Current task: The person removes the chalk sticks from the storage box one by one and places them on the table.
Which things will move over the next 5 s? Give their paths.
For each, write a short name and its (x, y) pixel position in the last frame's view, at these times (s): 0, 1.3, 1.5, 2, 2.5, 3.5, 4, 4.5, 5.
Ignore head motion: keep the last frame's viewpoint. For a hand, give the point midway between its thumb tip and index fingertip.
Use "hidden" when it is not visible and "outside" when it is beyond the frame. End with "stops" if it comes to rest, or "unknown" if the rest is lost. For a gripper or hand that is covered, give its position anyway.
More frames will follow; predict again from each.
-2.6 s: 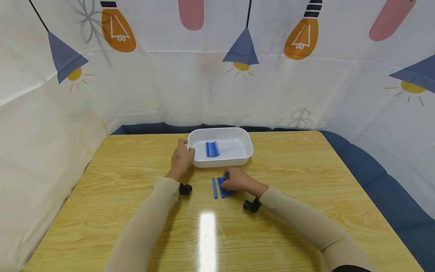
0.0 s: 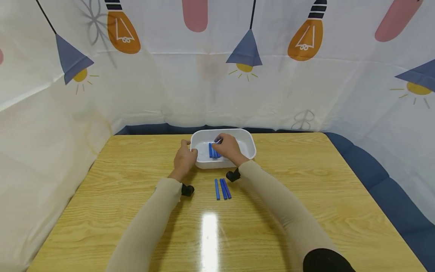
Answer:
right hand: (214, 144) (221, 150) (222, 150) (223, 149) (222, 150) (220, 144) (219, 143) (217, 140) (217, 140)

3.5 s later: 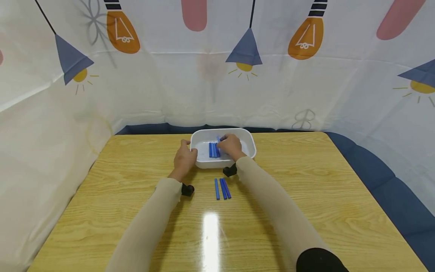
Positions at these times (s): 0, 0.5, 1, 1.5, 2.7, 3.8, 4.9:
light blue chalk stick: (220, 144) (219, 144) (216, 142) (217, 142) (223, 151) (231, 183) (229, 187)
right hand: (220, 144) (219, 142) (217, 140) (216, 139) (222, 151) (229, 184) (229, 186)

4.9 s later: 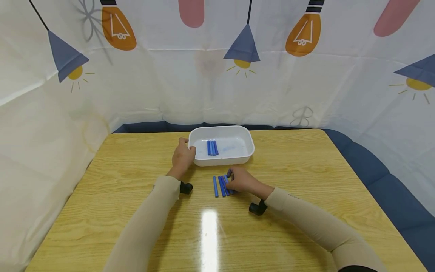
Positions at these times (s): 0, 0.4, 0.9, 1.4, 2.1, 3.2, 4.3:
right hand: (228, 184) (225, 184) (223, 175) (222, 163) (216, 147) (213, 135) (216, 146)

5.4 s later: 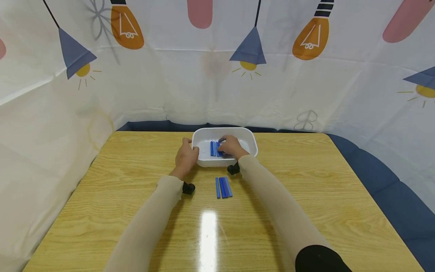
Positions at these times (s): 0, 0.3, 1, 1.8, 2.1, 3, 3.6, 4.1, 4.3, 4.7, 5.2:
dark blue chalk stick: (220, 149) (220, 149) (221, 148) (221, 148) (221, 147) (221, 143) (223, 142) (223, 144) (225, 145) (227, 152) (231, 166)
right hand: (219, 146) (218, 147) (219, 147) (219, 147) (219, 145) (218, 141) (220, 139) (220, 139) (222, 141) (225, 149) (228, 164)

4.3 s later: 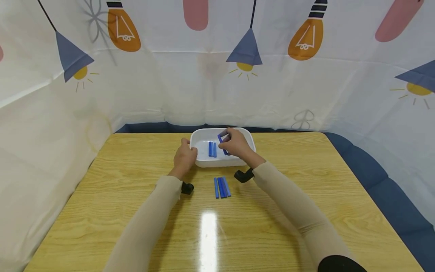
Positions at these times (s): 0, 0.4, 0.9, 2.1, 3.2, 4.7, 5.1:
dark blue chalk stick: (223, 145) (225, 152) (229, 166) (229, 184) stops
right hand: (220, 141) (223, 149) (226, 164) (228, 183) (226, 178) (217, 154) (216, 147)

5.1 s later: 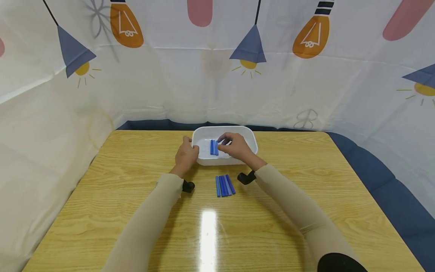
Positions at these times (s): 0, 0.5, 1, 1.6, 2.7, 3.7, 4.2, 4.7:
right hand: (218, 145) (215, 140) (214, 136) (215, 140) (216, 145) (216, 146) (216, 144) (216, 143)

